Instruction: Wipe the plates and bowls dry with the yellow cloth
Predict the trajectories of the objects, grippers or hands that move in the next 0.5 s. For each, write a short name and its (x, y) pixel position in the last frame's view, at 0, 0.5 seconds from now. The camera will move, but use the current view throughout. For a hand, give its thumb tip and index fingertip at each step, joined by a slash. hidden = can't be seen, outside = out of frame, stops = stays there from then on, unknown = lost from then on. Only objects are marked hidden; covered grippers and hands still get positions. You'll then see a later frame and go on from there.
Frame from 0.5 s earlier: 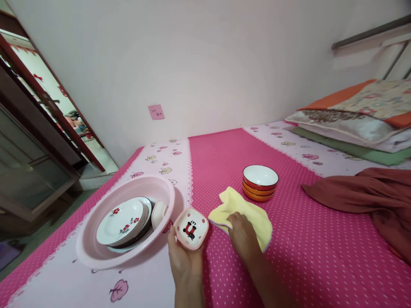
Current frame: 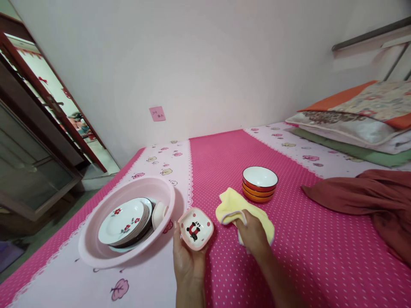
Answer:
yellow cloth: (243, 215) (210, 229)
left hand: (179, 221)/(186, 215) (198, 219)/(202, 214)
right hand: (238, 217)/(234, 217) (208, 239)/(199, 236)

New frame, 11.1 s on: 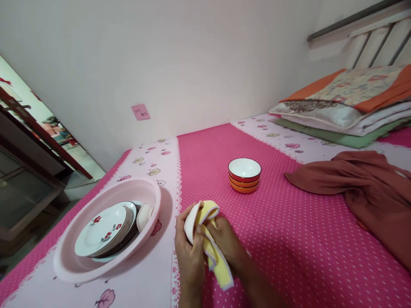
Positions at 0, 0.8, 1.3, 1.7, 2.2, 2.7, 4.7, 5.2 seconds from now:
yellow cloth: (211, 241) (210, 236) (224, 218) (205, 218) (208, 227) (213, 221) hidden (221, 254)
small pink square dish with cat print: (194, 223) (190, 224) (192, 220) (196, 218) (202, 217) (212, 244) (189, 222) (195, 223)
left hand: (201, 221)/(194, 208) (192, 219)/(195, 213) (179, 217)/(186, 207) unknown
right hand: (199, 218)/(199, 229) (205, 218)/(204, 217) (226, 198)/(228, 199) (206, 219)/(197, 209) (211, 227)/(204, 237) (209, 218)/(207, 210) unknown

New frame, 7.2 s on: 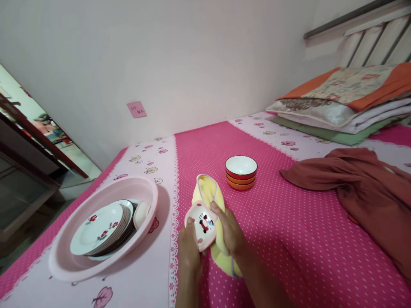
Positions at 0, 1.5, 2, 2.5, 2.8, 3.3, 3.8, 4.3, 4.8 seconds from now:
yellow cloth: (217, 221) (227, 237) (210, 237) (215, 254) (211, 254) (211, 254) (206, 253) (203, 246) (205, 250)
small pink square dish with cat print: (202, 225) (207, 226) (188, 217) (179, 213) (182, 213) (186, 214) (223, 162) (238, 162) (239, 166)
left hand: (193, 215)/(201, 219) (198, 215)/(196, 215) (182, 219)/(184, 221) (177, 219)/(175, 221) (179, 220)/(176, 222) (182, 219)/(180, 222) (214, 163)/(216, 168) (231, 157)/(225, 155) (233, 160)/(228, 158)
right hand: (212, 201)/(205, 214) (212, 216)/(207, 213) (193, 225)/(191, 208) (199, 250)/(196, 237) (195, 255)/(194, 239) (194, 246)/(195, 239) (192, 244)/(197, 232) stops

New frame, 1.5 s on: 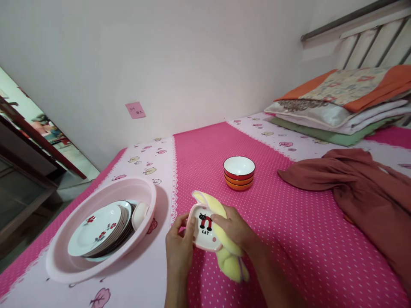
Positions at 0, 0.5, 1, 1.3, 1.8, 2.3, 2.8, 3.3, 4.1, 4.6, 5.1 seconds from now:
yellow cloth: (225, 237) (208, 238) (213, 254) (210, 255) (209, 254) (204, 254) (201, 246) (203, 251) (205, 249) (201, 246) (200, 245)
small pink square dish with cat print: (205, 227) (186, 217) (178, 214) (181, 214) (185, 214) (222, 163) (236, 163) (238, 167) stops
left hand: (196, 215)/(195, 216) (181, 219)/(182, 222) (176, 220)/(174, 221) (178, 221)/(175, 222) (180, 219)/(179, 223) (213, 164)/(214, 169) (230, 157)/(223, 156) (232, 161)/(226, 158) (229, 160)/(224, 157) (232, 160)/(227, 157) (228, 168)/(223, 167)
right hand: (211, 216)/(206, 214) (191, 226)/(190, 208) (197, 250)/(194, 237) (193, 255)/(193, 240) (192, 246)/(194, 239) (191, 245)/(196, 232) (190, 245)/(196, 233) (191, 243)/(196, 234) (193, 242)/(197, 235) (190, 244)/(197, 232) (190, 244)/(197, 233)

